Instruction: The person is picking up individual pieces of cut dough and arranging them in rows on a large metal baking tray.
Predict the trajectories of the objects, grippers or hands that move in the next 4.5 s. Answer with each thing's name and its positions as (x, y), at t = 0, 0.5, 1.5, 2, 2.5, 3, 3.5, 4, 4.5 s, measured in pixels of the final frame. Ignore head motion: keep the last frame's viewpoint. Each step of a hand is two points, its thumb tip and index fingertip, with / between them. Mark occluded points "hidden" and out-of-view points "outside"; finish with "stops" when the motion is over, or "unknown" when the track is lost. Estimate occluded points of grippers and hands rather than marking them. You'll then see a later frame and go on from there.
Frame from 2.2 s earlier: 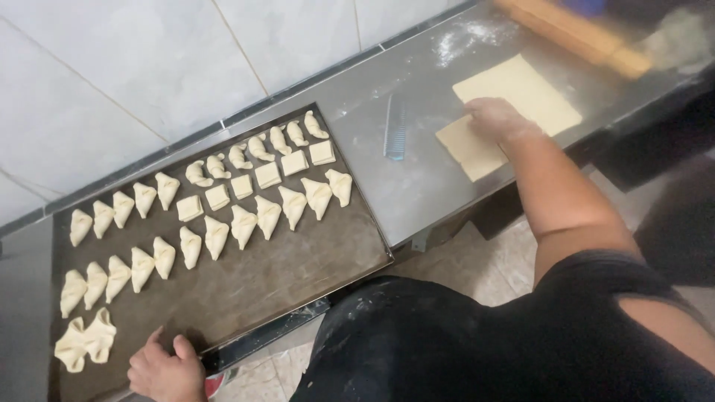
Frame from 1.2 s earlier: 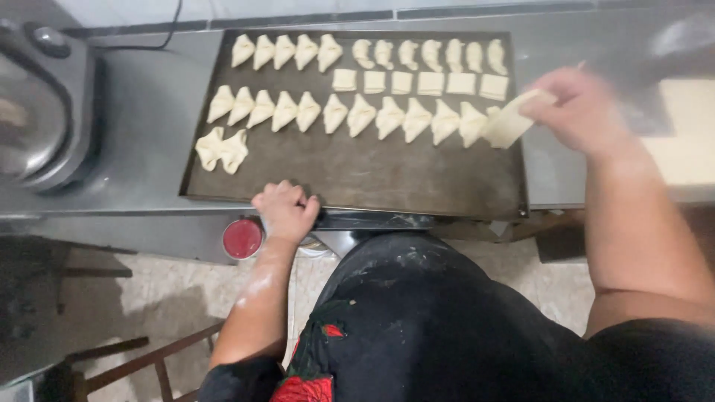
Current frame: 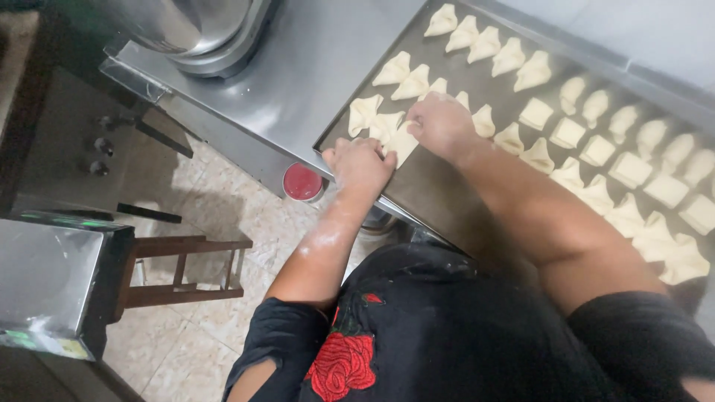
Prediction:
rectangular dough piece: hidden hidden hidden hidden hidden outside (652, 196) (417, 168) (416, 162)
left hand: (394, 154)/(382, 159) (405, 143)/(396, 149) (409, 171)/(403, 159) (408, 174)/(401, 157) (398, 178)/(396, 152) (392, 177)/(395, 154) (400, 182)/(404, 178) (408, 179)/(399, 182) (409, 172)/(394, 175)
right hand: (412, 123)/(411, 119) (412, 139)/(413, 138) (419, 161)/(408, 150) (498, 228)/(491, 202) outside outside (659, 202)/(663, 209) (429, 157)/(429, 141) (427, 155)/(426, 148)

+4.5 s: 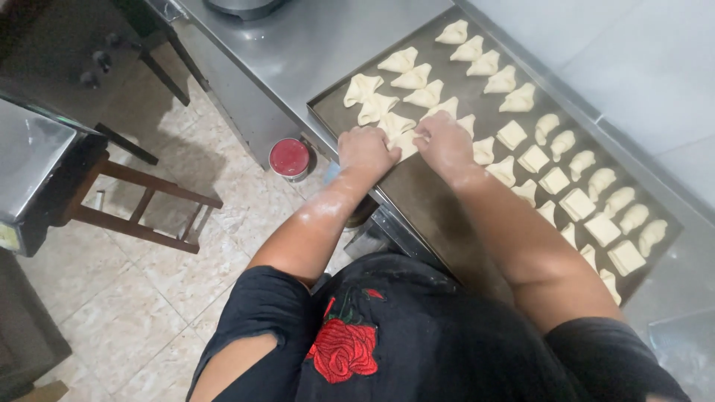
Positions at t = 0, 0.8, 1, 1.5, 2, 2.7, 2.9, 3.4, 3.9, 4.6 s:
rectangular dough piece: hidden hidden hidden hidden hidden outside outside (599, 259) (428, 167) (418, 161)
left hand: (398, 149)/(384, 150) (410, 152)/(402, 155) (409, 164)/(404, 162) (411, 170)/(406, 167) (408, 171)/(402, 155) (409, 176)/(406, 147) (408, 177)/(409, 148) (417, 184)/(422, 177) (424, 186)/(412, 176) (411, 169)/(400, 155)
right hand: (419, 140)/(419, 135) (421, 158)/(413, 151) (422, 162)/(408, 150) (417, 159)/(408, 154) (478, 215)/(476, 175) outside outside (603, 264)/(605, 253) (440, 162)/(445, 152) (426, 156)/(426, 148)

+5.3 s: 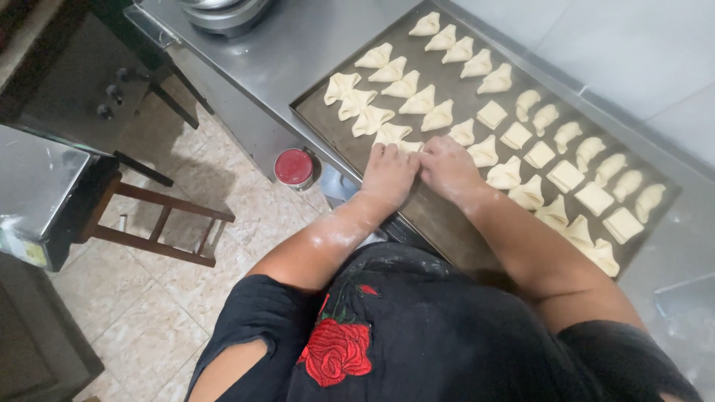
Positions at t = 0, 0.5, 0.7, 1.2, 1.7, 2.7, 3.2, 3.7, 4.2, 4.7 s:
rectangular dough piece: (410, 146) (408, 147) (408, 150) (408, 151) (417, 162) stops
rectangular dough piece: hidden hidden hidden hidden hidden outside outside (505, 212) (434, 183) (432, 178)
left hand: (409, 169)/(410, 167) (414, 183)/(415, 168) (412, 182)/(412, 172) (415, 186)/(412, 182) (422, 200)/(411, 186) (425, 224)/(409, 232) (439, 227)/(420, 231) (454, 233)/(448, 215) (426, 199)/(411, 203) (429, 193)/(415, 193)
right hand: (423, 167)/(422, 161) (416, 169)/(418, 173) (413, 164)/(418, 173) (434, 191)/(424, 159) outside outside outside (545, 204)/(542, 195) (445, 179)/(448, 163) (443, 172)/(443, 167)

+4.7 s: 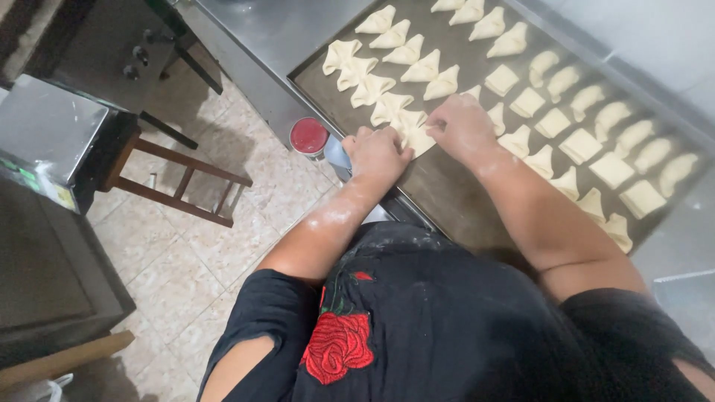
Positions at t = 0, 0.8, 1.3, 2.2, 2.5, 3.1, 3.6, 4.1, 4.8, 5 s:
rectangular dough piece: hidden hidden hidden hidden outside outside outside (545, 224) (425, 159) (426, 158)
left hand: (410, 151)/(397, 151) (417, 152)/(415, 153) (420, 156)/(418, 150) (416, 166)/(414, 163) (417, 171)/(411, 155) (417, 161)/(413, 150) (410, 163)/(409, 151) (464, 228)/(475, 199) (413, 172)/(405, 172) (417, 168)/(407, 168)
right hand: (430, 132)/(432, 127) (431, 140)/(431, 135) (433, 162)/(423, 148) (441, 185)/(440, 157) (602, 297)/(604, 289) outside outside (576, 220)/(568, 204) (441, 145)/(439, 140) (442, 147)/(438, 145)

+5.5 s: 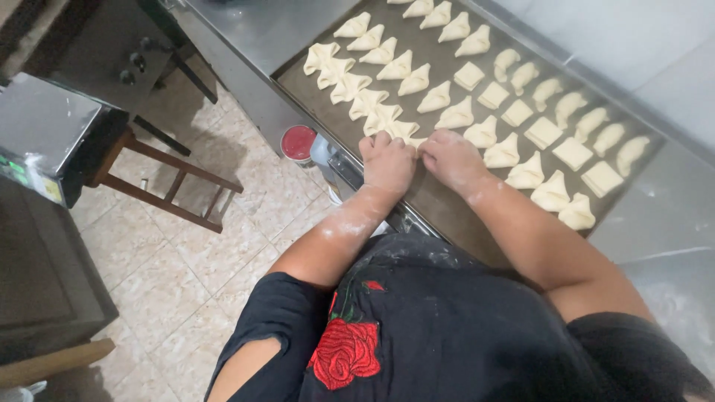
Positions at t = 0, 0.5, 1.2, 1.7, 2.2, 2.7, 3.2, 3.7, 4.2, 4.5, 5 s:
rectangular dough piece: hidden hidden hidden outside outside outside (439, 176) (421, 167) (426, 161) stops
left hand: (412, 158)/(407, 158) (422, 178)/(413, 163) (419, 169)/(415, 164) (408, 184)/(412, 158) (400, 181)/(404, 155) (415, 189)/(415, 165) (426, 192)/(415, 191) (411, 178)/(398, 176) (417, 169)/(414, 169) (429, 169)/(425, 169) (428, 177)/(424, 179)
right hand: (426, 154)/(424, 150) (432, 171)/(422, 160) (434, 181)/(427, 156) outside outside outside (453, 164)/(452, 153) (431, 152)/(430, 146) (435, 167)/(434, 163) (441, 173)/(439, 169) (443, 187)/(433, 175)

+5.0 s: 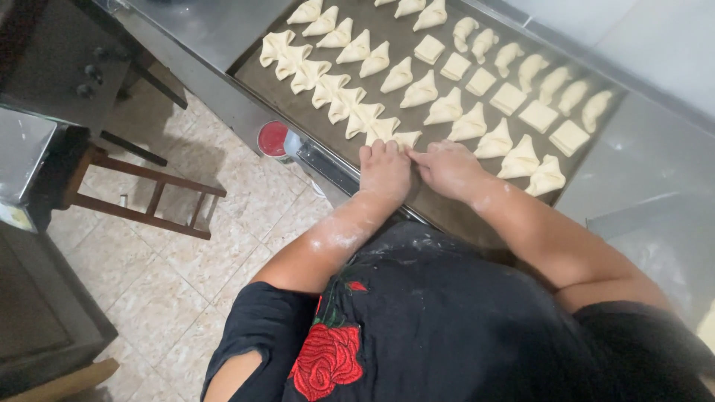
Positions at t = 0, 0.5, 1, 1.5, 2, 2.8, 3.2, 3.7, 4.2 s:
rectangular dough piece: hidden hidden hidden outside (678, 233) (426, 167) (424, 167) (425, 159) (431, 159)
left hand: (405, 159)/(402, 162) (407, 161)/(402, 166) (396, 165)/(403, 153) (387, 169)/(397, 156) (403, 189)/(405, 173) (420, 176)/(401, 181) (416, 176)/(400, 175) (426, 176)/(421, 178) (426, 184)/(422, 180)
right hand: (421, 168)/(410, 156) (425, 173)/(412, 155) (705, 263)/outside outside (688, 231)/(708, 226) (429, 157)/(434, 139) (430, 155)/(431, 147) (437, 167)/(440, 165) (443, 183)/(436, 176)

